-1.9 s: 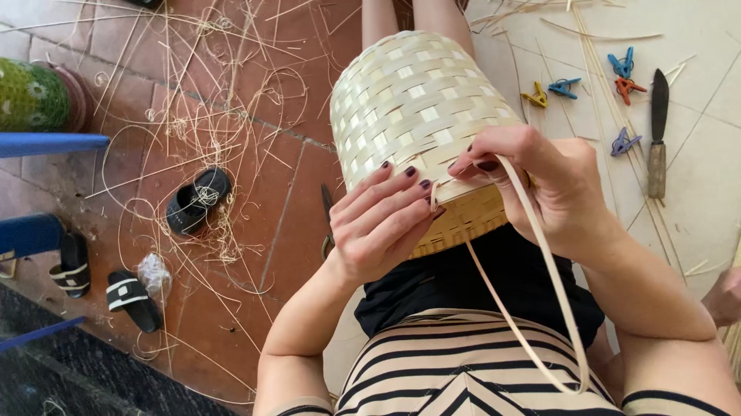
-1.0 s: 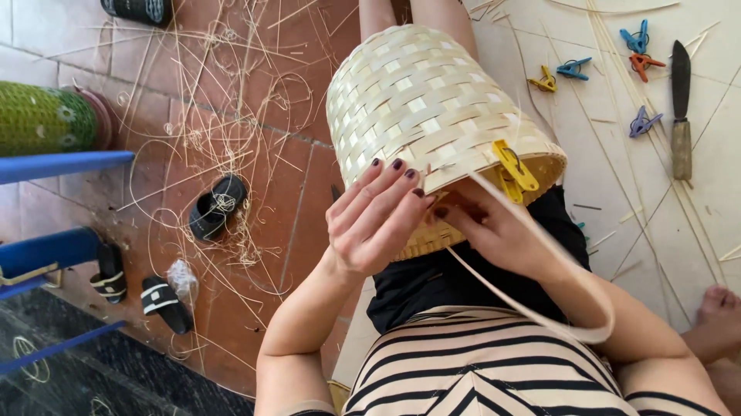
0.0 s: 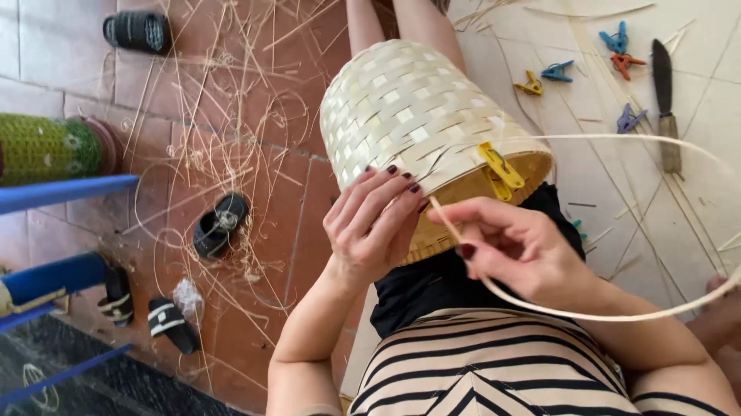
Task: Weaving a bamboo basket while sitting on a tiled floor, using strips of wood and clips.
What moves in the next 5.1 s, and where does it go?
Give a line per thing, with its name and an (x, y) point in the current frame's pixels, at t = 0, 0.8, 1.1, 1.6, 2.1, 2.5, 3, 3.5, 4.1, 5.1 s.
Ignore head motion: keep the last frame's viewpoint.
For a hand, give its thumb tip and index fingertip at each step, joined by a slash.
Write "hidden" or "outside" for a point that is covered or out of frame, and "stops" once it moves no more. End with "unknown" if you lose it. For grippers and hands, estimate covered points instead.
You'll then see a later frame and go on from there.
woven bamboo basket: (426, 148) (437, 166) (453, 162) (373, 170) (398, 146) (352, 94) (357, 90) (360, 85) (372, 95) (415, 135)
long thin bamboo lacing strip: (660, 314) (445, 272) (388, 262) (408, 197) (553, 260) (475, 228) (453, 223) (453, 220) (462, 232) (448, 233)
yellow plastic clip: (500, 171) (466, 174) (462, 175) (302, 115) (462, 174) (443, 176) (445, 180) (444, 173) hidden (503, 124)
left hand: (418, 199)/(415, 188) (416, 195)/(406, 203) (410, 202)/(403, 201) (281, 161)/(270, 159) (389, 190)/(376, 189) (374, 186)/(361, 183) (375, 184)/(364, 178) (377, 176)/(355, 169) (382, 181)/(360, 175) (362, 165)/(354, 163)
right hand: (466, 256)/(438, 221) (394, 211)/(385, 200) (419, 237)/(409, 219) (597, 285)/(571, 274) (633, 138)/(618, 124) (425, 123)/(426, 118) (416, 136)/(424, 125) (421, 123)/(420, 113) (415, 147)/(399, 134) (508, 135)/(534, 107)

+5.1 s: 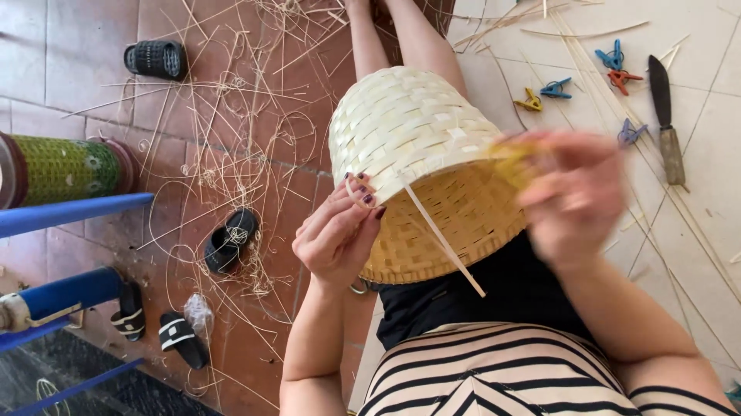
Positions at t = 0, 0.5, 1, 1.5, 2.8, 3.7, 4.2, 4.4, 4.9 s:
woven bamboo basket: (426, 173) (421, 178) (402, 165) (397, 174) (402, 169) (399, 167) (397, 164) (397, 159) (404, 160)
long thin bamboo lacing strip: (463, 272) (446, 249) (469, 290) (480, 272) (421, 252) (443, 263) (451, 267) (439, 271) (448, 285)
yellow plastic clip: (515, 162) (542, 161) hidden hidden hidden hidden hidden hidden hidden
left hand: (374, 203)/(366, 202) (356, 187)/(348, 182) (384, 219)/(370, 216) (390, 220)/(373, 220) (348, 157)/(336, 159) (347, 169)/(342, 167) (350, 169)/(342, 170) (370, 169)/(346, 172) (367, 163)/(362, 151)
right hand: (521, 174)/(547, 148) (569, 124)/(582, 105) (413, 225)/(407, 212) (464, 244)/(456, 237) (393, 133)/(402, 133) (395, 142)/(408, 142) (394, 146)/(417, 148) (392, 151)/(414, 158) (401, 148)/(419, 156)

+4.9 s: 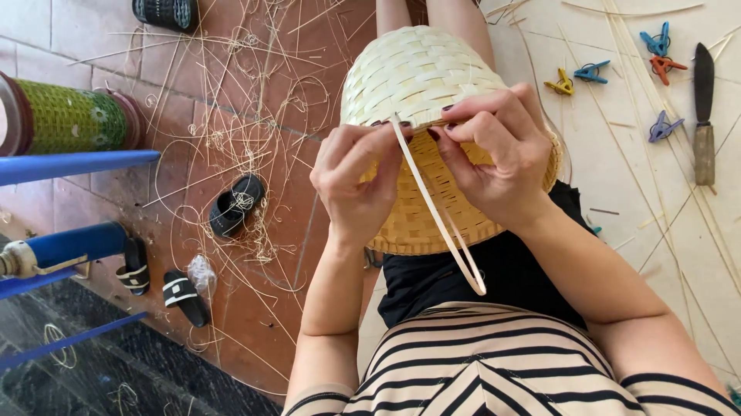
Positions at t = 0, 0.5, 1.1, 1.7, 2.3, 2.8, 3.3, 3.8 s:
woven bamboo basket: (440, 141) (440, 141) (438, 147) (427, 146) (418, 145) (416, 145) (418, 145) (406, 149)
long thin bamboo lacing strip: (475, 281) (466, 290) (466, 292) (462, 270) (474, 302) (467, 316) (500, 307) (489, 317)
left hand: (397, 141)/(395, 128) (399, 145)/(414, 122) (401, 150)/(416, 131) (391, 154)/(404, 134) (396, 166)/(407, 140) (389, 193)/(404, 155) (383, 183)/(381, 160) (386, 187)/(384, 166)
right hand: (438, 128)/(458, 138) (471, 117)/(456, 116) (470, 125)/(466, 113) (482, 121)/(467, 118) (421, 188)/(405, 180) (429, 185)/(421, 179) (443, 187)/(431, 178) (420, 152)/(422, 144)

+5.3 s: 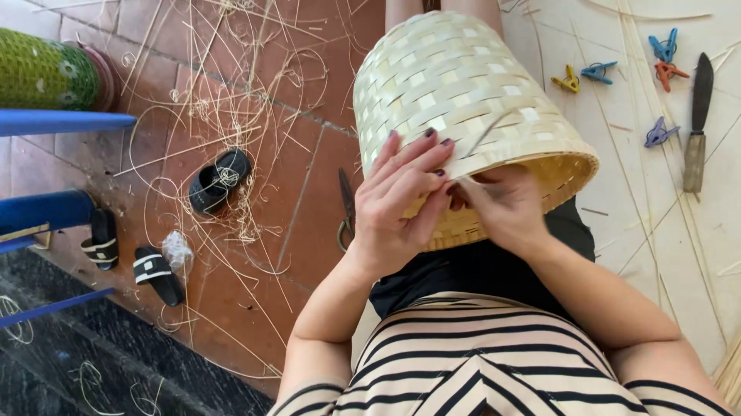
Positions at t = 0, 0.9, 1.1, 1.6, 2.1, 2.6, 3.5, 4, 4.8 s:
woven bamboo basket: (463, 127) (461, 115) (457, 111) (452, 103) (469, 107) (499, 106) (492, 120) (487, 125) (475, 123)
long thin bamboo lacing strip: (486, 133) (472, 240) (480, 244) (521, 269) (498, 270) (470, 242) (472, 226) (461, 196) hidden
left hand: (447, 182)/(438, 181) (453, 198)/(433, 164) (453, 195)/(420, 156) (468, 195)/(415, 163) (467, 195)/(447, 183) (471, 193)/(457, 183) (467, 199)/(461, 185) (468, 203)/(457, 186) (470, 181)/(462, 170)
right hand: (458, 186)/(451, 175) (500, 210)/(501, 172) (501, 210)/(495, 176) (495, 204)/(494, 174) (506, 228)/(479, 207) (502, 220)/(469, 197) (486, 189)/(480, 181) (485, 194)/(477, 178) unknown

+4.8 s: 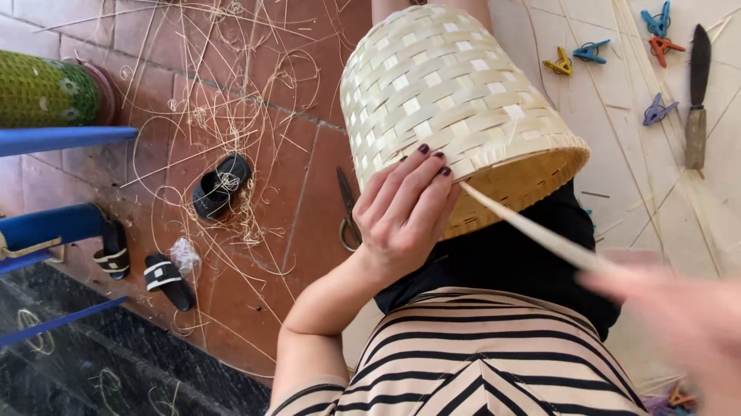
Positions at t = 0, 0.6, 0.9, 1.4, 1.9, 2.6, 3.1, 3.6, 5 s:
woven bamboo basket: (454, 121) (449, 122) (437, 114) (431, 100) (439, 105) (451, 130) (441, 133) (439, 117) (459, 169)
long thin bamboo lacing strip: hidden hidden (671, 252) (612, 253) (606, 287) (639, 392) (664, 388) (656, 330) (470, 209)
left hand: (455, 181)/(444, 172) (458, 182)/(442, 179) (453, 187)/(440, 186) (454, 186)/(439, 179) (454, 186)/(442, 183) (452, 194)/(441, 193) (451, 196)/(437, 197) (452, 194)/(441, 192) (435, 193)/(426, 194)

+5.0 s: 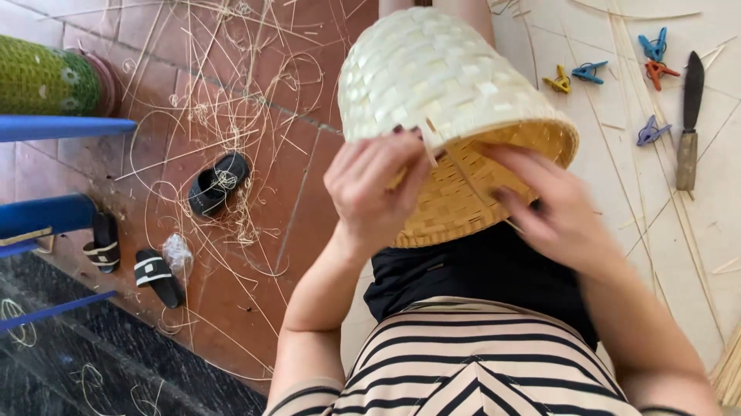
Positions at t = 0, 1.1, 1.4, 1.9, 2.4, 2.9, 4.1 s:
woven bamboo basket: (452, 125) (445, 112) (439, 94) (432, 80) (436, 82) (441, 83) (453, 99)
long thin bamboo lacing strip: (463, 176) (554, 274) (576, 297) (599, 296) (580, 314) (594, 317) (521, 244)
left hand: (429, 150)/(419, 147) (441, 150)/(428, 141) (451, 166)/(438, 161) (451, 172)/(435, 167) (452, 174)/(441, 165) (451, 171)/(437, 160) (455, 164)/(455, 149)

